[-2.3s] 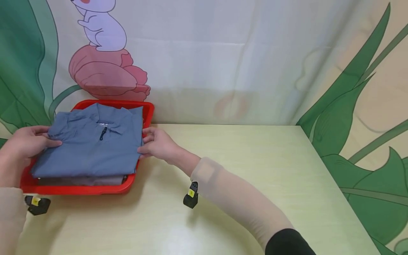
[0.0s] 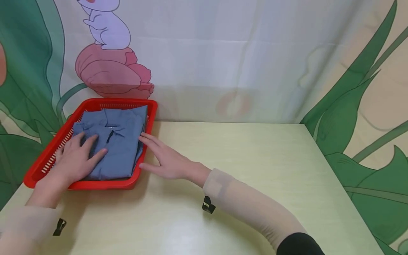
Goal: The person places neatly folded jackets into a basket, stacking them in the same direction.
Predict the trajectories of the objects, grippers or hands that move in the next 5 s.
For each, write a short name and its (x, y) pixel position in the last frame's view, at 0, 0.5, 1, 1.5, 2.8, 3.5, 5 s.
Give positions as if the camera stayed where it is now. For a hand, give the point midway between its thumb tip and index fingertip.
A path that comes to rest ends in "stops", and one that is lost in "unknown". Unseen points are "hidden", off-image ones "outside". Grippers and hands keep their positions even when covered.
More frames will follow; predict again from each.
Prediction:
folded blue jacket: (107, 144) (100, 143) (99, 144) (99, 144) hidden (98, 143) hidden
left hand: (110, 141) (146, 142) (144, 149) (144, 147) unknown
right hand: (142, 148) (154, 149) (159, 150) (163, 151) (170, 153) (176, 152) (195, 152)

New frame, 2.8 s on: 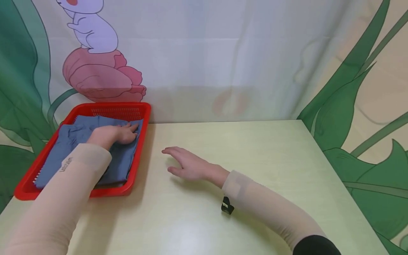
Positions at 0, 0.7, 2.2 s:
right hand: (166, 156) (172, 155) (191, 153)

